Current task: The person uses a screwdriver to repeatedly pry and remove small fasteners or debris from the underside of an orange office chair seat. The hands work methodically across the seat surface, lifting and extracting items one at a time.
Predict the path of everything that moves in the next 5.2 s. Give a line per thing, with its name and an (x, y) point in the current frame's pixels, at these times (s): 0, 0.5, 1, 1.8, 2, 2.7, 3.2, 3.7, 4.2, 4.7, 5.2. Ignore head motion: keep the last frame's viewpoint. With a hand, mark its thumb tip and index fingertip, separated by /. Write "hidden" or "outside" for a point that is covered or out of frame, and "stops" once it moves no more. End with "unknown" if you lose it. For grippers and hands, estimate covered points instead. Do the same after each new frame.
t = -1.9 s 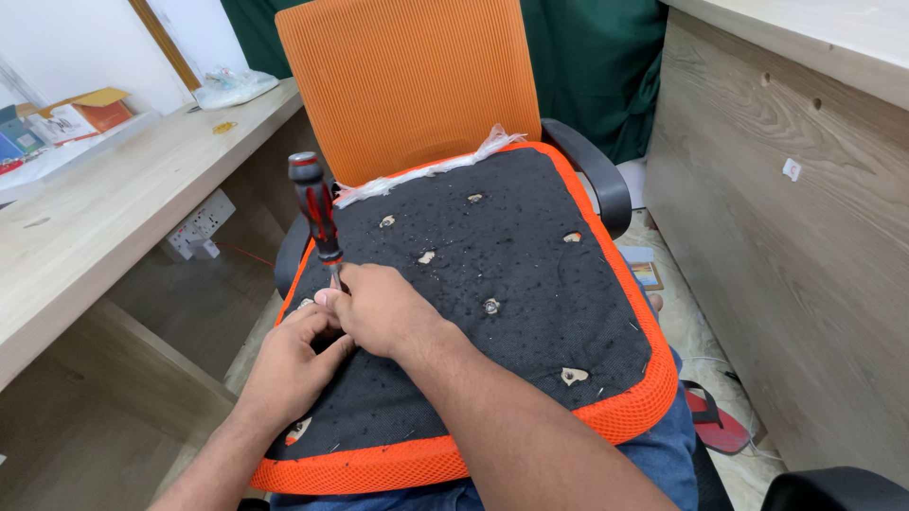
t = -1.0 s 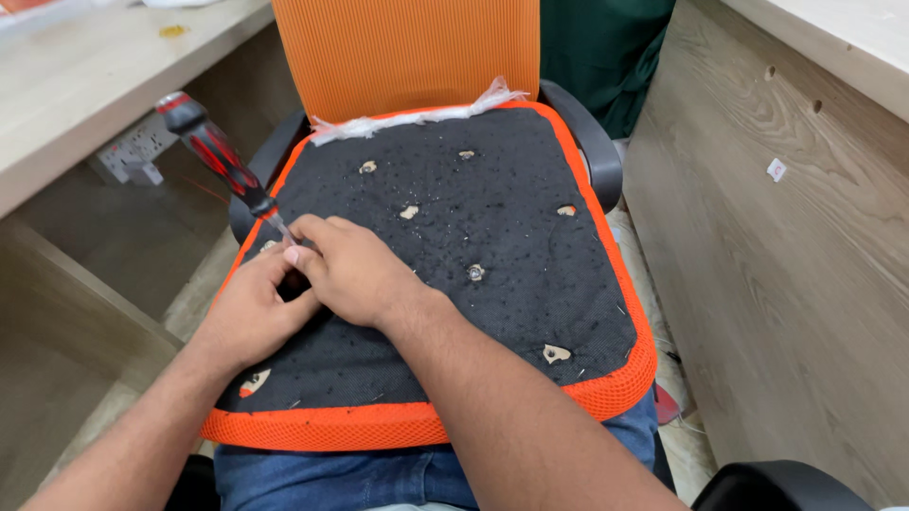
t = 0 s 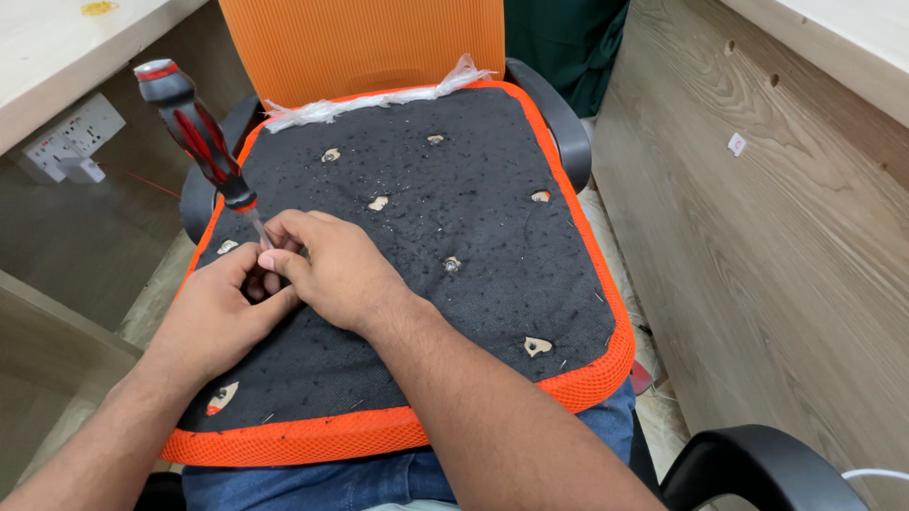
red and black screwdriver: (233, 187) (279, 176) (271, 182) (259, 188) (264, 185) (274, 178) (259, 184) (262, 186) (260, 199) (272, 192) (276, 181)
left hand: (295, 292)/(272, 290) (298, 283)/(299, 286) (307, 292)/(301, 271) (276, 288)/(292, 239) (283, 286)/(294, 248) (279, 291)/(302, 249) (274, 295)/(295, 265) (270, 293)/(291, 255) (269, 295)/(289, 264) (266, 297)/(288, 254) (274, 292)/(292, 243)
right hand: (265, 260)/(269, 245) (273, 255)/(287, 241) (271, 256)/(292, 254) (272, 252)/(274, 245) (268, 256)/(283, 252) (271, 259)/(299, 258) (268, 262)/(292, 252) (262, 263)/(287, 250) (259, 268)/(282, 252) (265, 261)/(281, 249) (273, 255)/(291, 248)

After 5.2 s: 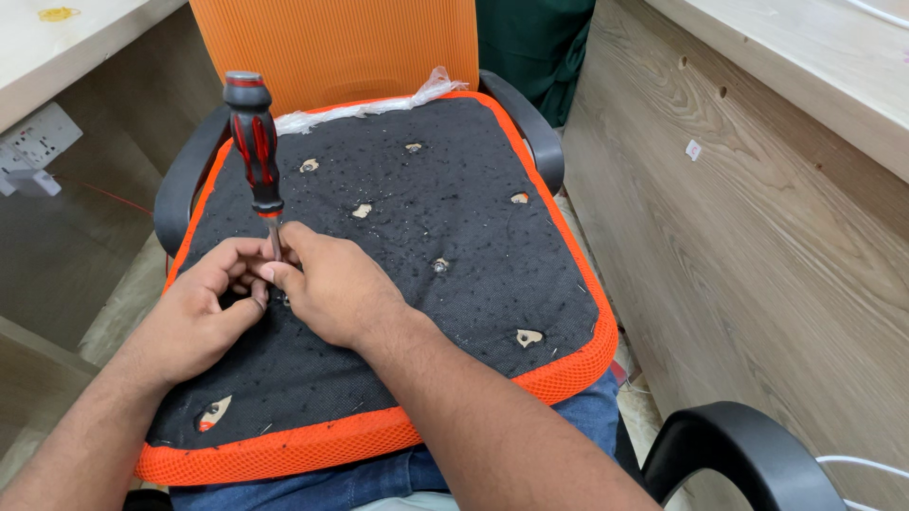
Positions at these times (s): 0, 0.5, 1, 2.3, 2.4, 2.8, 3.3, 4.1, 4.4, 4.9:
red and black screwdriver: (266, 193) (265, 192) (254, 199) (275, 195) (272, 205) (263, 203) (282, 207) (273, 193) (259, 196) (253, 213)
left hand: (263, 303)/(280, 255) (262, 305)/(280, 254) (261, 301)/(277, 255) (264, 305)/(284, 254) (263, 306)/(280, 257) (265, 302)/(279, 256) (283, 306)/(285, 259) (275, 305)/(290, 262) (285, 303)/(283, 273) (282, 302)/(280, 287)
right hand: (264, 265)/(281, 259) (266, 265)/(270, 251) (263, 267)/(263, 254) (274, 255)/(274, 247) (268, 260)/(280, 257) (268, 260)/(272, 254) (270, 259)/(280, 254) (275, 251)/(282, 247) (267, 251)/(272, 248) (262, 261)/(266, 256)

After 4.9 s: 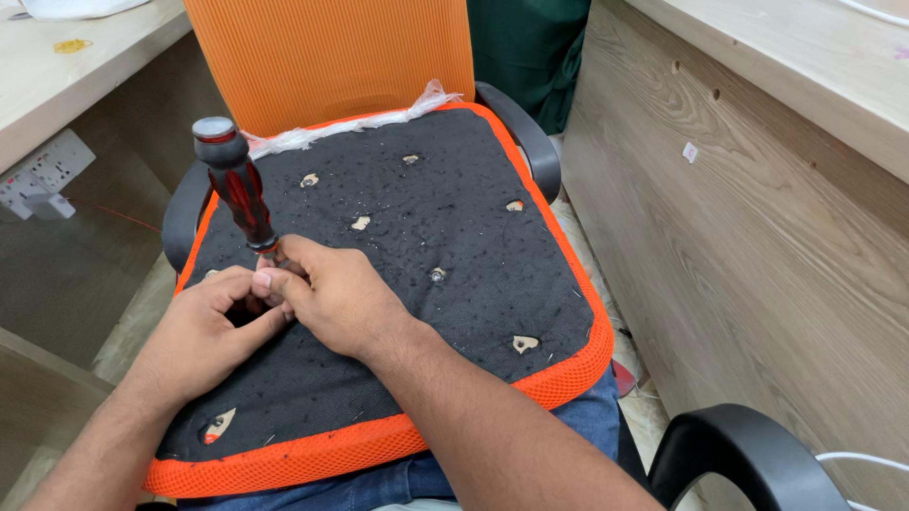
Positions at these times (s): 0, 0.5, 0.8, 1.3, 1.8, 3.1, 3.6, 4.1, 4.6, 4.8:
red and black screwdriver: (256, 229) (258, 216) (252, 224) (274, 219) (267, 214) (273, 214) (268, 215) (253, 222) (261, 216) (285, 216)
right hand: (265, 276)/(269, 271) (273, 270)/(275, 272) (262, 274)/(272, 274) (273, 270)/(277, 266) (274, 269)/(275, 267) (275, 267)/(287, 269) (274, 271)/(284, 266) (254, 232)/(241, 194) (253, 235)/(263, 192) (256, 229)/(290, 207)

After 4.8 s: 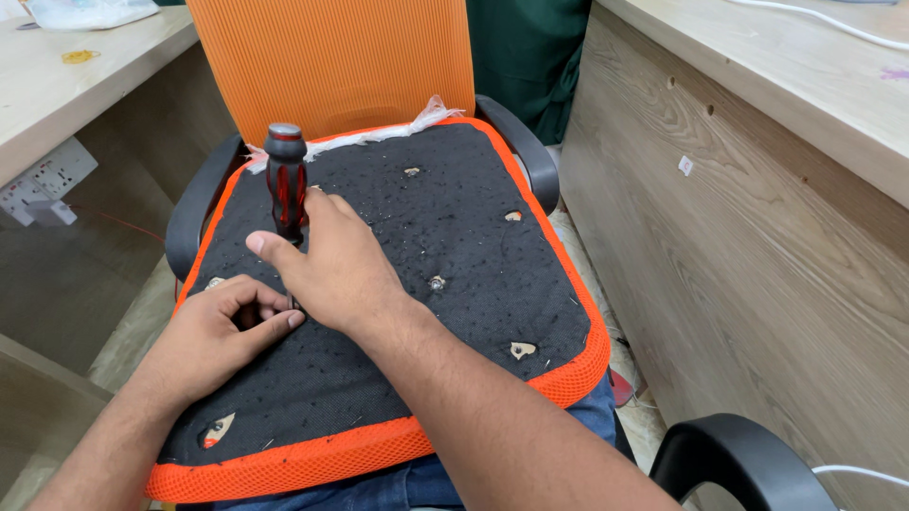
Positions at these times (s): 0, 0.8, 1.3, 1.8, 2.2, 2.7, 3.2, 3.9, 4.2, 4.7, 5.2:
red and black screwdriver: (290, 227) (294, 243) (309, 228) (284, 227) (256, 230) (259, 235) (442, 169) (506, 189) (459, 192) (445, 189) (440, 191)
left hand: (299, 319)/(284, 318) (294, 320)/(287, 316) (293, 323)/(291, 316) (288, 322)/(280, 323) (281, 322)/(277, 321) (292, 326)/(273, 323) (361, 307)/(347, 307) (468, 286)/(468, 277) (434, 284)/(436, 281) (429, 285)/(434, 281) (428, 281)/(425, 279)
right hand: (261, 240)/(294, 219) (258, 260)/(292, 230) (283, 233)/(321, 208) (269, 252)/(298, 211) (249, 262)/(266, 207) (263, 285)/(279, 286) (413, 211)/(418, 214) (483, 234)/(485, 231) (441, 241)/(443, 238) (430, 239)/(435, 230) (432, 245)/(430, 236)

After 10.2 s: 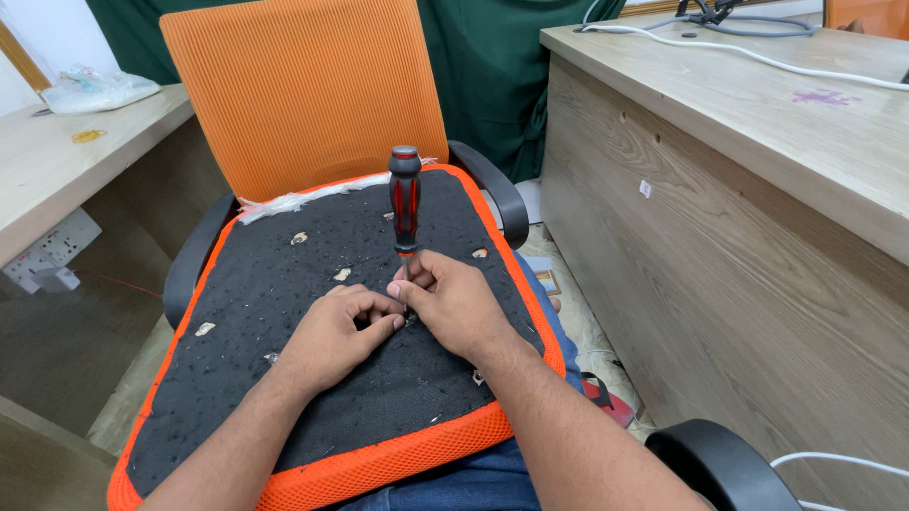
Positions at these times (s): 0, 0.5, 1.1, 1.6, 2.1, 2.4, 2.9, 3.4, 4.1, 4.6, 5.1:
red and black screwdriver: (406, 236) (392, 235) (405, 230) (412, 225) (388, 235) (389, 235) (383, 237) (382, 238) (369, 236) (407, 224) (379, 237)
right hand: (395, 287)/(401, 287) (395, 286)/(401, 283) (398, 283)/(398, 275) (403, 271)/(404, 268) (391, 281)/(391, 275) (390, 286)/(396, 283) (386, 288)/(386, 283) (386, 296)/(400, 295) (385, 291)/(382, 281) (394, 287)/(414, 287) (382, 287)/(385, 286)

